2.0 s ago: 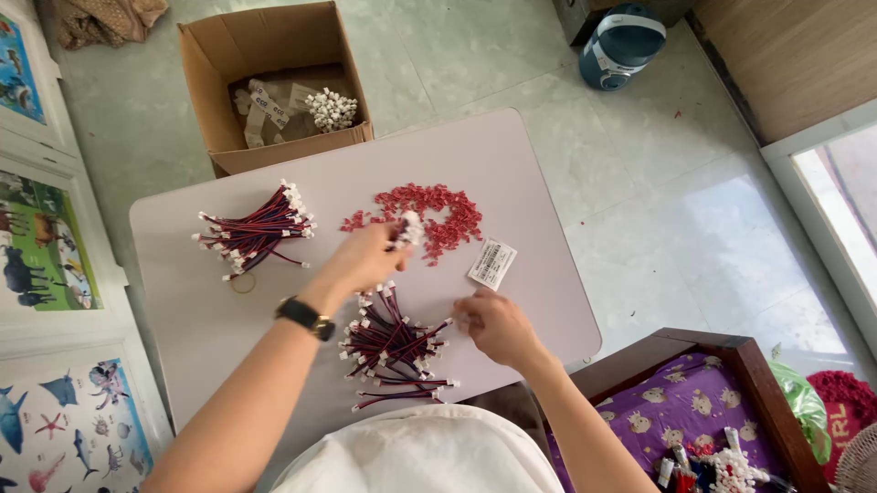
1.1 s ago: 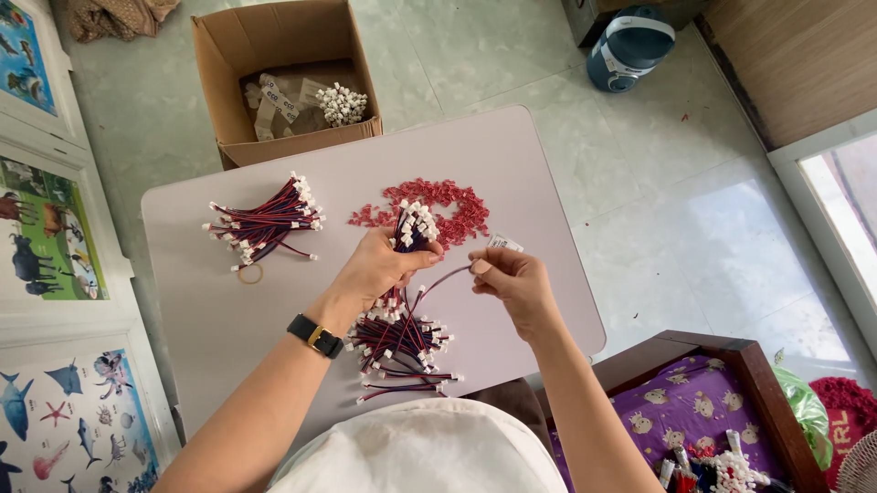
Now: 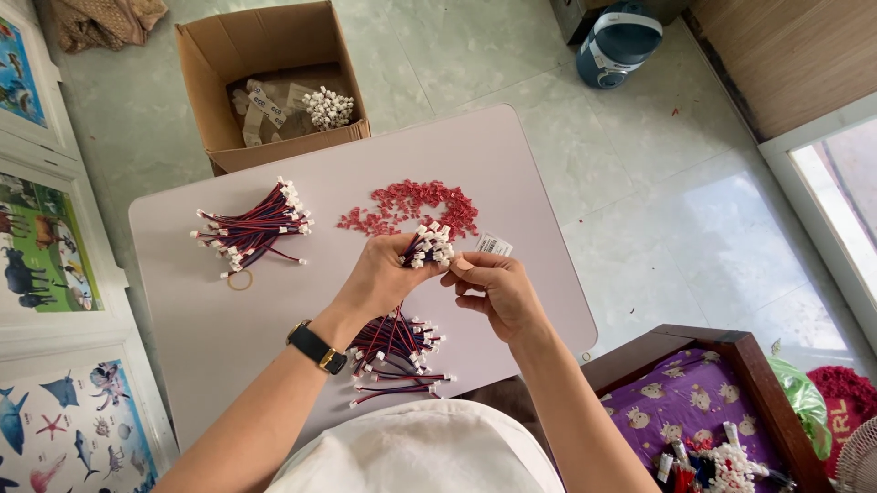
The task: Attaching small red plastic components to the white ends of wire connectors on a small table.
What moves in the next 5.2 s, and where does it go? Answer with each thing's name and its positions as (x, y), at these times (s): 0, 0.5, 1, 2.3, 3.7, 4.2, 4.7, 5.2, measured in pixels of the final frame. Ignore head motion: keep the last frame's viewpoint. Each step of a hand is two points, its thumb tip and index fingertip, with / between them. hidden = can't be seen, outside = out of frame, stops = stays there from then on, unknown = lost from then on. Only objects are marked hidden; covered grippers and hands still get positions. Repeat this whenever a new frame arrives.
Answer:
bundle of red and blue wires with white connectors: (425, 249) (415, 235) (382, 229) (417, 269) (416, 261) (409, 255) (414, 262) (401, 251)
red and blue wire with white ends: hidden hidden hidden (439, 282) (435, 276) (433, 271) (435, 275) (419, 272)
left hand: (446, 270)/(439, 271) (444, 266)/(433, 250) (397, 250)/(393, 264) (440, 289)/(426, 287) (432, 275)/(424, 274) (426, 276)/(421, 267) (433, 275)/(421, 282) (425, 280)/(403, 264)
right hand: (453, 262)/(448, 261) (436, 263)/(435, 262) (414, 301)/(408, 298) (449, 275)/(444, 274) (442, 269)/(436, 275) (445, 266)/(439, 263) (441, 267)/(436, 271) (423, 266)/(421, 273)

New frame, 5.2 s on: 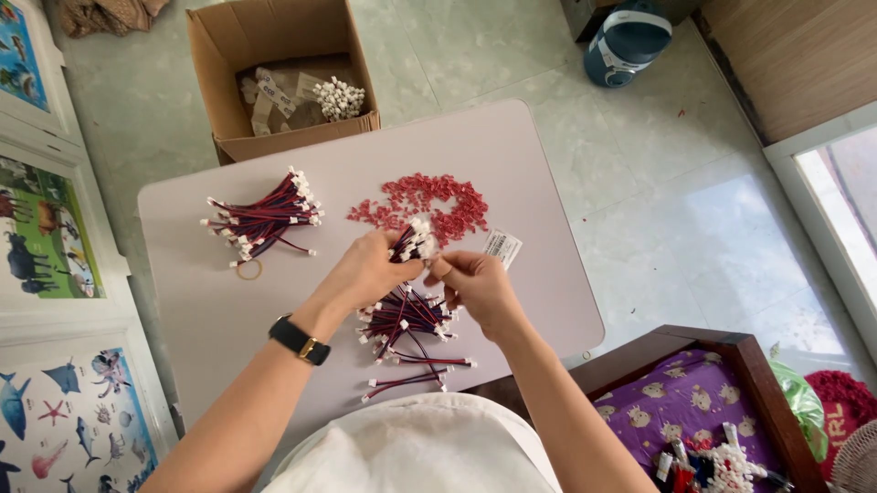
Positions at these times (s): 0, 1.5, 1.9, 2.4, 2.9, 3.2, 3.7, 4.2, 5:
bundle of red and blue wires with white connectors: (411, 244) (433, 239) (436, 251) (437, 238) (447, 236) (448, 236) (429, 243) (439, 249) (427, 241)
red and blue wire with white ends: (428, 266) (454, 259) (452, 269) (452, 261) hidden hidden hidden hidden hidden
red and blue wire with white ends: hidden hidden hidden hidden hidden (430, 285) (432, 278) (453, 265) (456, 263)
left hand: (435, 273)/(412, 256) (451, 264)/(436, 266) (454, 272)/(438, 276) (459, 268)/(445, 256) (440, 256)/(433, 245) (448, 258)/(440, 247) (449, 266)/(444, 261) (443, 270)/(437, 262) (462, 267)/(423, 275)
right hand: (432, 259)/(429, 266) (467, 262)/(457, 257) (457, 263)/(453, 268) (454, 263)/(448, 263) (443, 322)/(444, 315) (461, 281)/(457, 279) (457, 268)/(450, 265) (456, 261)/(463, 248) (460, 257)/(455, 261)

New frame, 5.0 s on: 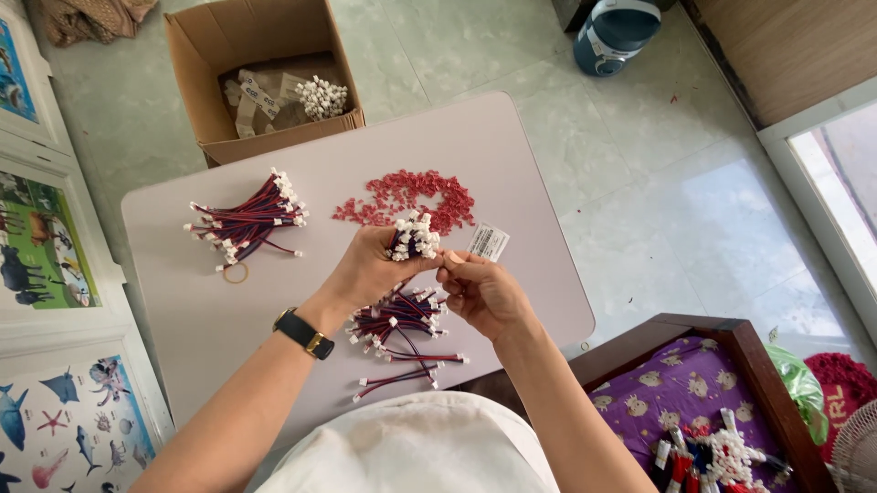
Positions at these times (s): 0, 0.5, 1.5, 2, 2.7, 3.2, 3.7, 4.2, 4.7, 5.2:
bundle of red and blue wires with white connectors: (410, 240) (415, 234) (413, 218) (422, 223) (406, 228) (409, 236) (409, 232) (402, 217) stops
red and blue wire with white ends: hidden hidden (414, 282) (411, 274) (430, 253) (437, 255) (430, 256) hidden hidden hidden
red and blue wire with white ends: hidden hidden hidden hidden hidden hidden hidden hidden (401, 288) (410, 258)
left hand: (446, 263)/(407, 273) (442, 269)/(429, 254) (412, 241)/(399, 235) (424, 249)/(415, 245) (432, 247)/(406, 259) (440, 254)/(399, 269) (434, 271)/(420, 251) (414, 244)/(396, 237) (412, 236)/(400, 230) (417, 240)/(409, 238)
right hand: (447, 254)/(442, 259) (438, 257)/(438, 260) (450, 292)/(445, 281) (442, 262)/(440, 264) (439, 249)/(442, 231) (442, 250)/(434, 253) (428, 256)/(426, 257) (432, 327)/(435, 320) (435, 307)/(431, 293) (433, 252)/(428, 253)

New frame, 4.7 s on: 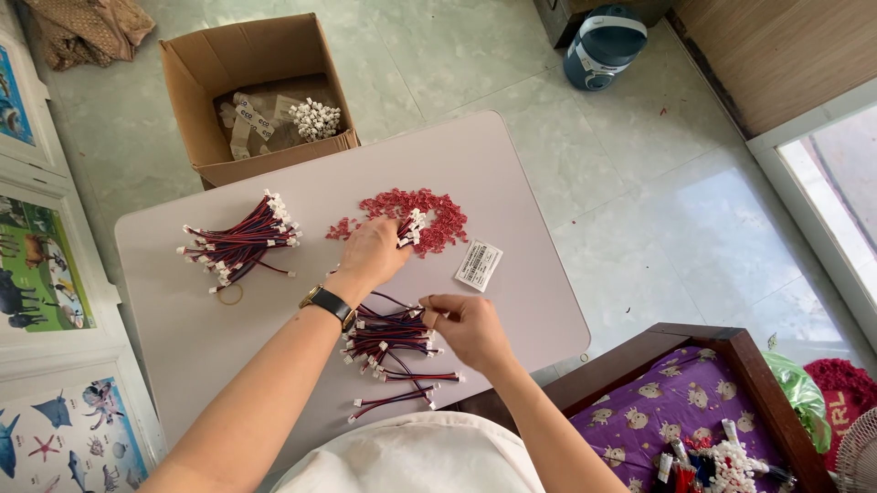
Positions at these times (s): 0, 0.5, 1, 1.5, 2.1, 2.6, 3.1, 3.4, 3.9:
bundle of red and blue wires with white connectors: (408, 230) (402, 231) (398, 240) (404, 254) (409, 248) (399, 234) (409, 236) (403, 258) (401, 261)
red and blue wire with white ends: (396, 301) (405, 272) (430, 264) (424, 273) (427, 269) hidden hidden hidden hidden
red and blue wire with white ends: hidden hidden hidden hidden hidden hidden (407, 292) (432, 277) (426, 274)
left hand: (407, 249)/(395, 244) (411, 254)/(403, 252) (428, 259)/(397, 275) (417, 274)/(384, 282) (437, 283)/(424, 269) (403, 256)/(394, 241) (425, 264)/(418, 259) (424, 281)/(405, 286) (421, 281)/(391, 287)
right hand: (430, 320)/(426, 306) (428, 266)/(423, 266) (435, 258)/(428, 258) (430, 268)/(427, 275) (427, 268)/(427, 273) (440, 332)/(440, 326) (438, 271)/(431, 274) stops

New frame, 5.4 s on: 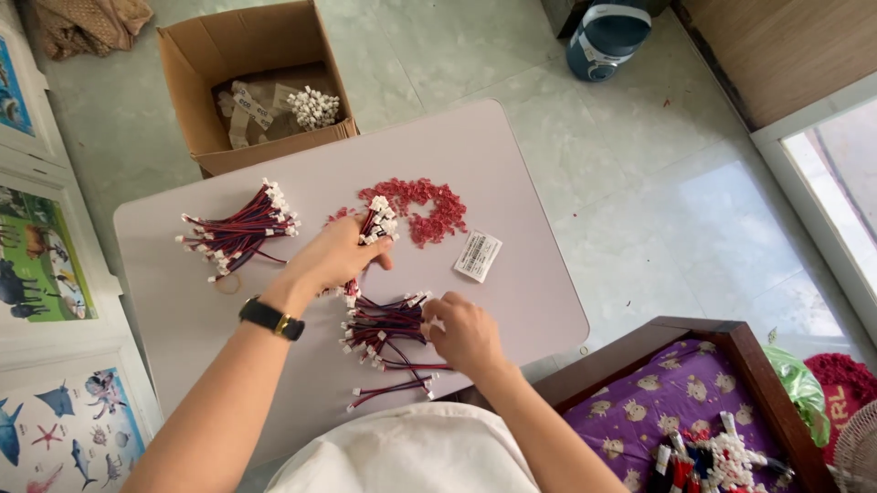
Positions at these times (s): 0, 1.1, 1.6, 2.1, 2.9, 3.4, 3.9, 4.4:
bundle of red and blue wires with white connectors: (374, 227) (410, 244) (400, 247) (397, 248) (402, 245) (385, 222) (418, 233) (407, 254)
red and blue wire with white ends: hidden (401, 283) (424, 274) (424, 268) (423, 266) hidden hidden hidden
red and blue wire with white ends: hidden hidden hidden hidden hidden hidden (405, 301) (431, 274)
left hand: (390, 246)/(381, 271) (417, 272)/(408, 269) (430, 261)/(411, 278) (421, 273)/(385, 283) (428, 275)/(417, 260) (398, 244)/(388, 267) (419, 255)/(407, 247) (421, 274)/(415, 272)
right hand: (431, 328)/(429, 320) (431, 263)/(424, 269) (434, 264)/(435, 268) (432, 267)/(439, 244) (423, 268)/(421, 267) (429, 319)/(432, 314) (425, 297)/(427, 290) (443, 270)/(443, 274)

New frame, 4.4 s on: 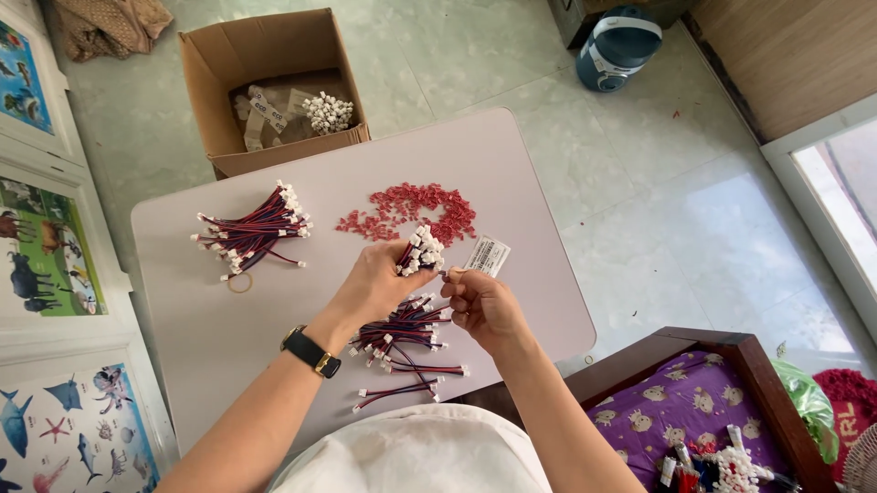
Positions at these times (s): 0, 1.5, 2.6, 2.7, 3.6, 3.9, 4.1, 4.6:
bundle of red and blue wires with white connectors: (417, 255) (406, 245) (399, 246) (400, 243) (419, 228) (407, 227) (403, 236) (406, 243)
red and blue wire with white ends: hidden hidden hidden hidden (417, 309) (409, 281) (414, 274) (435, 267)
left hand: (431, 274)/(425, 273) (441, 274)/(421, 279) (431, 273)/(408, 281) (428, 273)/(410, 270) (410, 243)/(403, 241) (414, 256)/(401, 255) (422, 264)/(417, 262) (430, 264)/(415, 272)
right hand: (452, 271)/(451, 275) (445, 268)/(442, 272) (442, 267)/(441, 271) (439, 269)/(439, 273) (448, 316)/(445, 306) (438, 272)/(436, 274) (433, 262)/(426, 266) (441, 267)/(435, 264)

